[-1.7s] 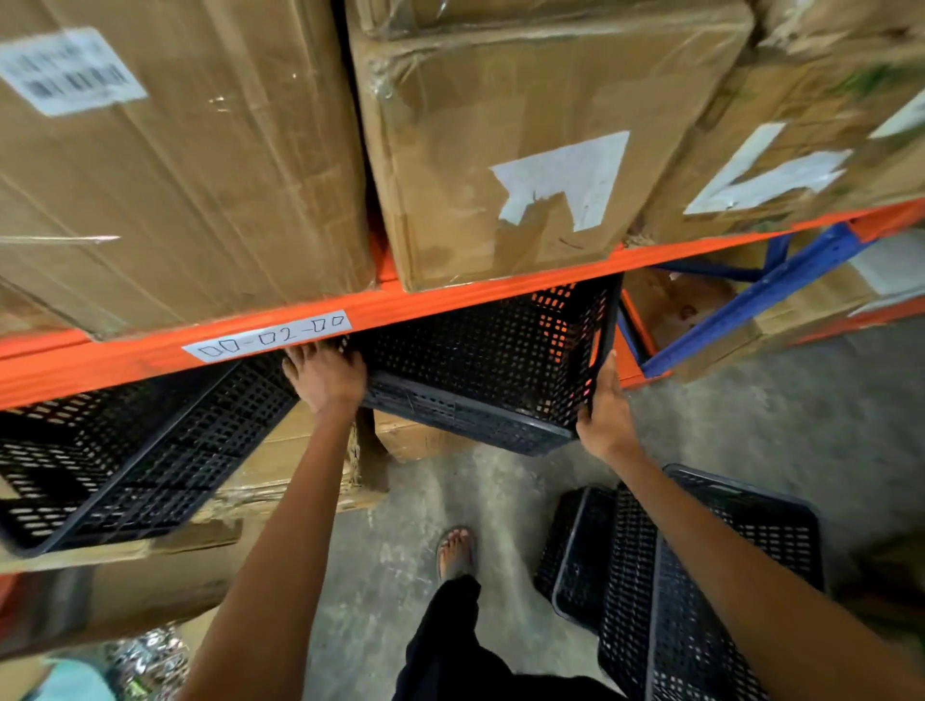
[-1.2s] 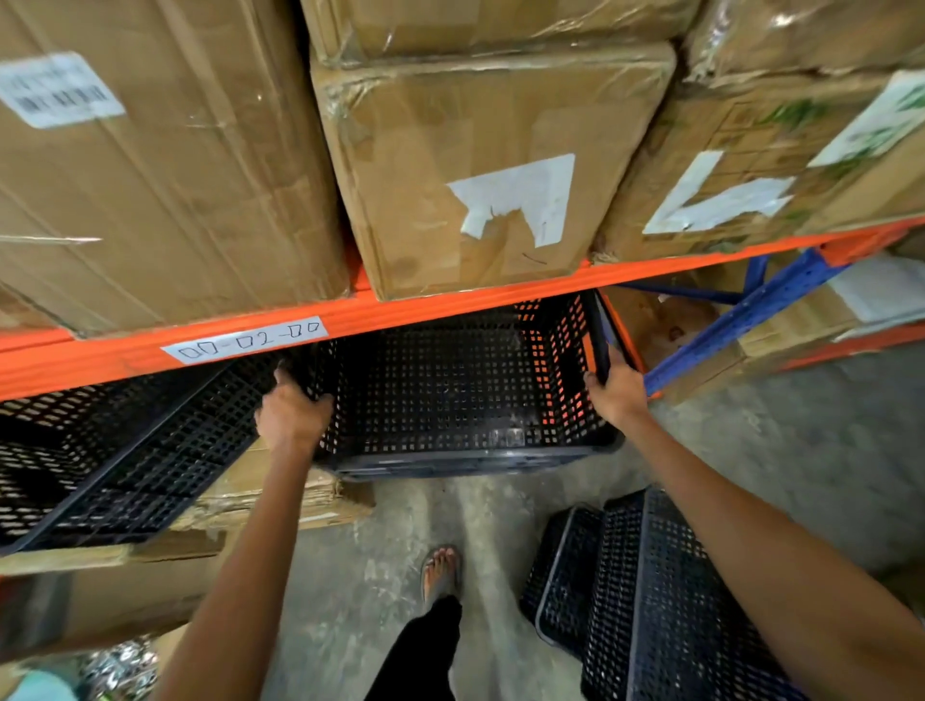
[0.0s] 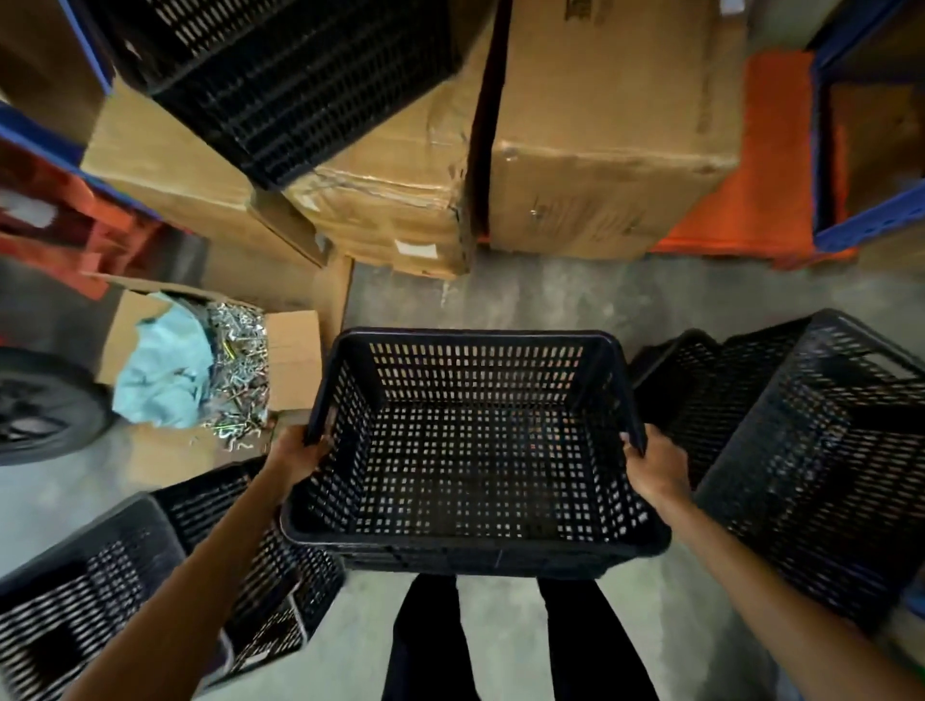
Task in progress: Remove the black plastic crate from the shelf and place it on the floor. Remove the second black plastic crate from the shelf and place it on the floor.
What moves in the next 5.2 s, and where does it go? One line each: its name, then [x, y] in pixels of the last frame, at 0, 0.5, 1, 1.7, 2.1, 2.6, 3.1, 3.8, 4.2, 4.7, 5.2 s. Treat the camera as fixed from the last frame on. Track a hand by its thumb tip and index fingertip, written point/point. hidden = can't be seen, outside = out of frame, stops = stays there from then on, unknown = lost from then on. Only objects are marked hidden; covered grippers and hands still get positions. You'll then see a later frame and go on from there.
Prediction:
black plastic crate: [477, 448] [469, 376] [472, 361] [471, 367] [471, 367] [471, 367] [471, 367] [471, 367] [471, 367] [471, 367] hidden
black plastic crate: [282, 72] [282, 72] [282, 72] [282, 72] [282, 72] [282, 72] [258, 49] [262, 52] [291, 80] [306, 209] [445, 416]
left hand: [327, 445]/[323, 443] [374, 375]/[365, 378] [392, 363]/[380, 342] [400, 405]/[386, 373] [402, 472]/[389, 447] [147, 135]/[124, 132] [172, 81]/[126, 61] [97, 75]/[89, 55] [121, 53]/[108, 16] [92, 221]/[79, 188] [311, 411]/[304, 392]
right hand: [630, 442]/[627, 439] [564, 392]/[573, 391] [558, 387]/[566, 359] [544, 423]/[556, 391] [499, 456]/[498, 409] [380, 112]/[389, 68] outside [300, 27]/[342, 57] outside [496, 202]/[516, 192] [577, 410]/[583, 403]

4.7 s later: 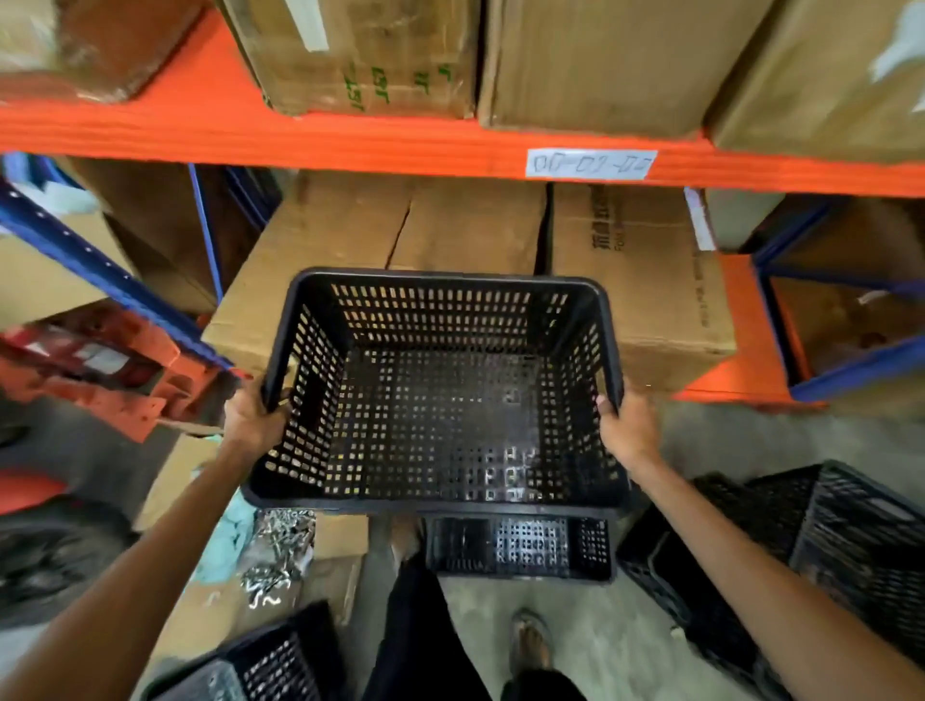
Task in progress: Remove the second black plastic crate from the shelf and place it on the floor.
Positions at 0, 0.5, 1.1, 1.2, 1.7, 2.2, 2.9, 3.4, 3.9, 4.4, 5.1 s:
black plastic crate: [441, 393] [530, 569] [539, 511] [539, 511] [539, 508] [537, 504] [542, 509] [537, 510] [537, 511] [536, 511] [539, 522]
left hand: [288, 408]/[278, 382] [412, 569]/[402, 548] [437, 518]/[429, 507] [434, 517]/[427, 504] [431, 513]/[424, 501] [429, 510]/[423, 496] [434, 515]/[430, 505] [431, 515]/[425, 501] [434, 521]/[423, 510] [430, 518]/[427, 509] [431, 527]/[426, 516]
right hand: [603, 397]/[613, 388] [658, 562]/[661, 554] [649, 514]/[657, 513] [648, 511]/[653, 508] [650, 509]/[654, 503] [645, 505]/[650, 498] [649, 513]/[657, 511] [647, 523]/[658, 523] [651, 520]/[659, 516] [649, 527]/[658, 523] [651, 530]/[660, 528]

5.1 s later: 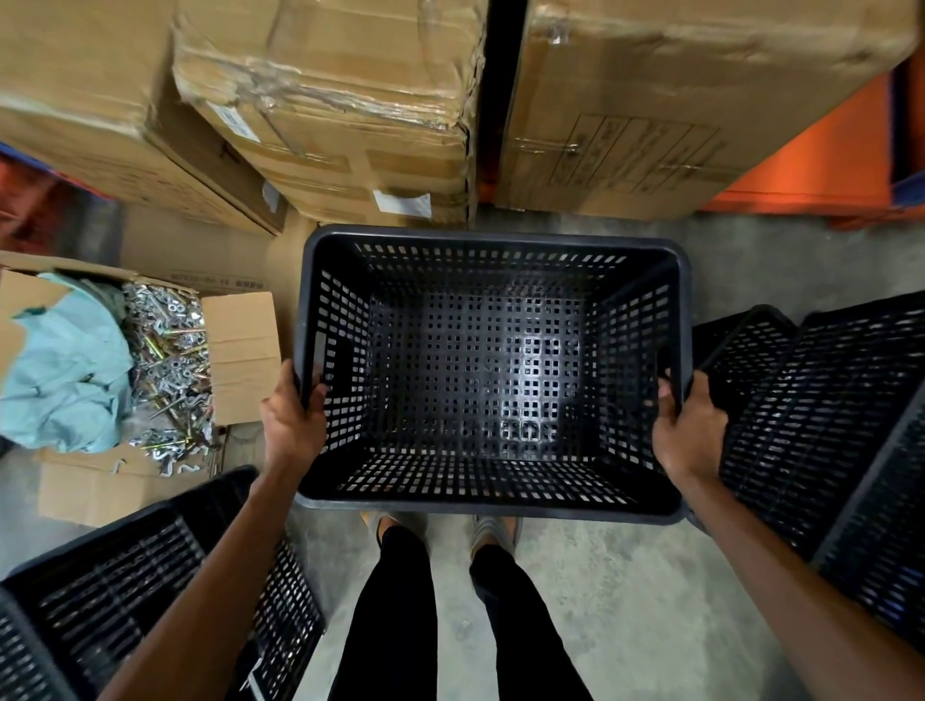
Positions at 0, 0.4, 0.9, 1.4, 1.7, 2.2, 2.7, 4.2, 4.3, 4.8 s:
black plastic crate: [493, 373] [491, 355] [490, 351] [492, 353] [492, 352] [491, 350] [496, 359] [483, 388] [484, 393] [482, 426]
left hand: [317, 383]/[309, 367] [319, 364]/[308, 348] [316, 361]/[315, 345] [319, 367]/[312, 356] [316, 362]/[308, 356] [315, 358]/[303, 345] [318, 369]/[307, 354] [303, 360]/[298, 324] [304, 360]/[295, 326] [311, 417]/[289, 397]
right hand: [671, 383]/[684, 379] [669, 367]/[684, 364] [664, 365]/[675, 361] [668, 365]/[675, 359] [667, 370]/[672, 361] [665, 374]/[676, 370] [668, 374]/[680, 372] [665, 380]/[695, 334] [665, 378]/[698, 336] [653, 433]/[699, 388]

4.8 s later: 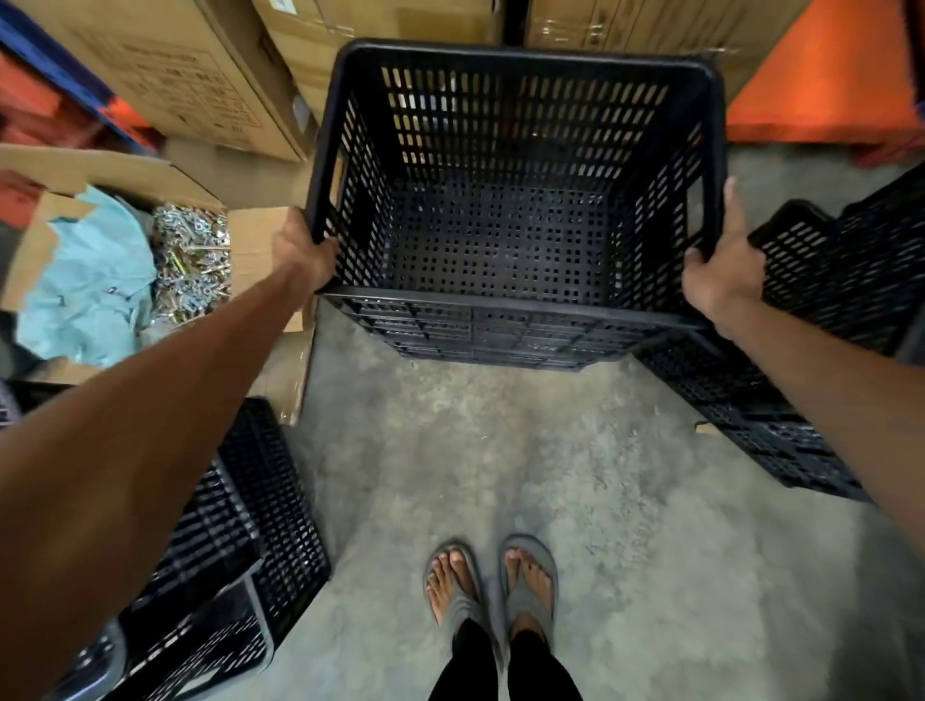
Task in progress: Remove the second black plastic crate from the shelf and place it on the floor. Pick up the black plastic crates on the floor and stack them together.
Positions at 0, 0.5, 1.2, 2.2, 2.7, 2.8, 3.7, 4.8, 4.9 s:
black plastic crate: [513, 199] [515, 192] [515, 206] [513, 226] [509, 237] [511, 236] [486, 231] stops
black plastic crate: [860, 289] [860, 289] [860, 289] [860, 289] [860, 289] [860, 289] [860, 289] outside outside
left hand: [333, 238]/[312, 224] [330, 221]/[312, 202] [328, 241]/[314, 216] [342, 200]/[335, 115] [338, 208]/[341, 127] [339, 206]/[340, 127] [886, 390]/[818, 312] outside outside/[922, 457]
right hand: [695, 249]/[745, 180] [712, 235]/[743, 172] [703, 270]/[744, 200] [705, 232]/[739, 160] [689, 226]/[726, 158] [689, 223]/[727, 157] outside outside outside

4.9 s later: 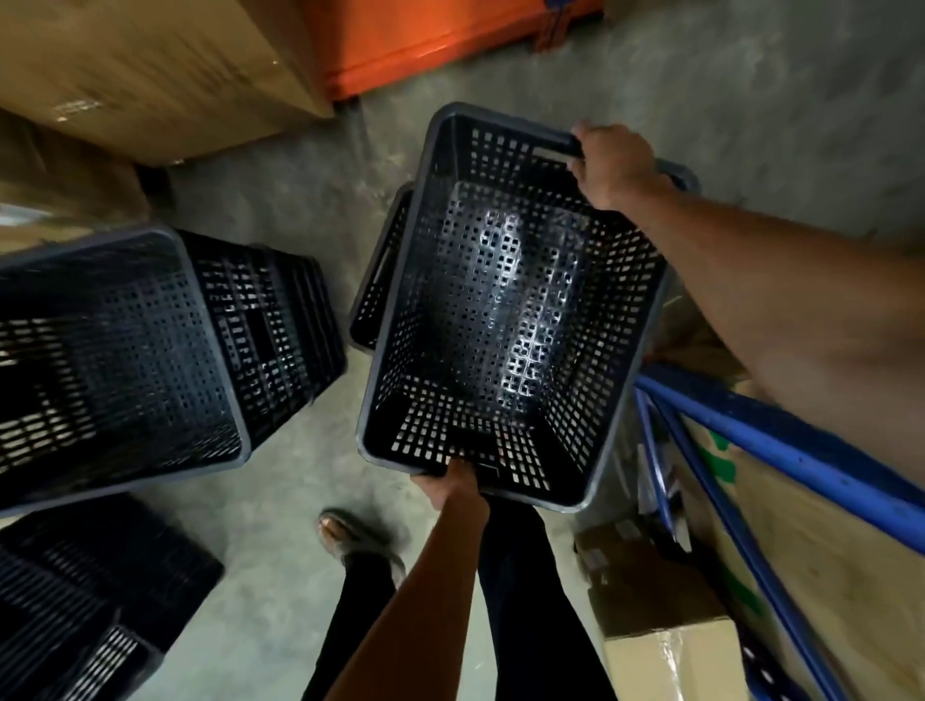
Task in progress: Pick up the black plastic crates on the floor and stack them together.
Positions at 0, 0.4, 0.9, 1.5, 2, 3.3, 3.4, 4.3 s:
black plastic crate: [516, 308] [497, 328] [438, 279] [25, 341] [70, 351] [92, 352] [90, 355] [96, 348]
left hand: [464, 456]/[438, 452] [395, 465]/[375, 449] outside outside outside outside outside outside
right hand: [570, 161]/[577, 135] [639, 194]/[648, 178] [874, 323]/[912, 267] outside outside outside outside outside

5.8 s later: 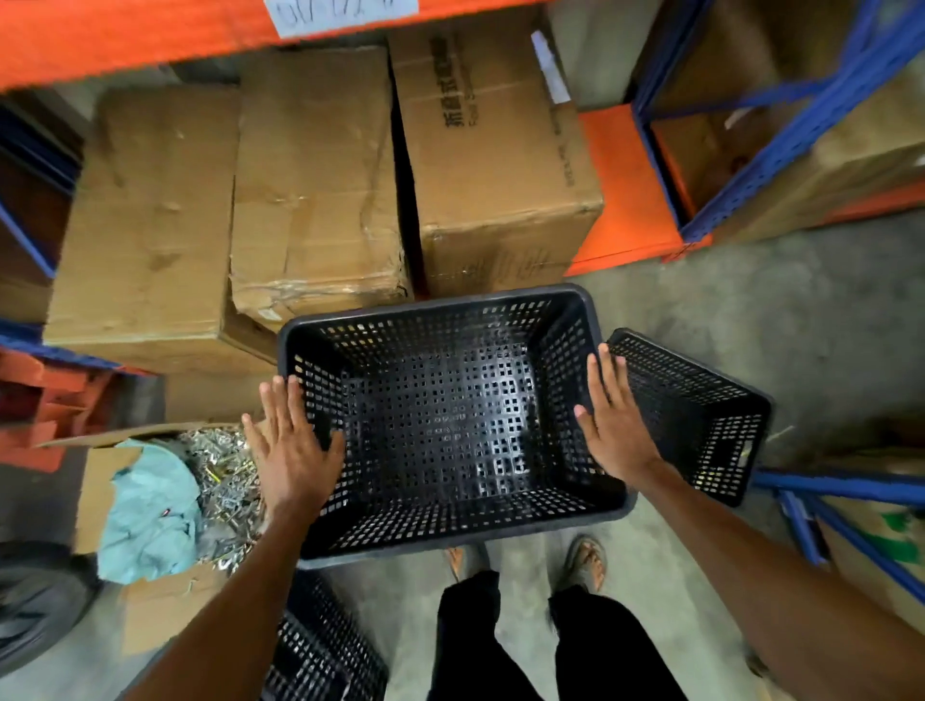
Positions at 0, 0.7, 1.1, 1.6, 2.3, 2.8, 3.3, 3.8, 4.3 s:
black plastic crate: [452, 423] [310, 393] stops
black plastic crate: [691, 416] [691, 416] [684, 406] [691, 410] outside outside [554, 437] [461, 433] [464, 425]
left hand: [339, 429]/[288, 377] [742, 380]/[728, 361] [618, 389]/[592, 369] [609, 382]/[601, 377] [835, 241]/[824, 240] [606, 164]/[519, 44] [210, 402]/[165, 346] [164, 441]/[130, 401] [165, 454]/[133, 439]
right hand: [580, 406]/[594, 360] [799, 443]/[830, 427] [744, 449]/[776, 449] [774, 451]/[774, 465] outside outside [882, 333]/[867, 302] [715, 337]/[718, 318] [716, 328]/[720, 307]

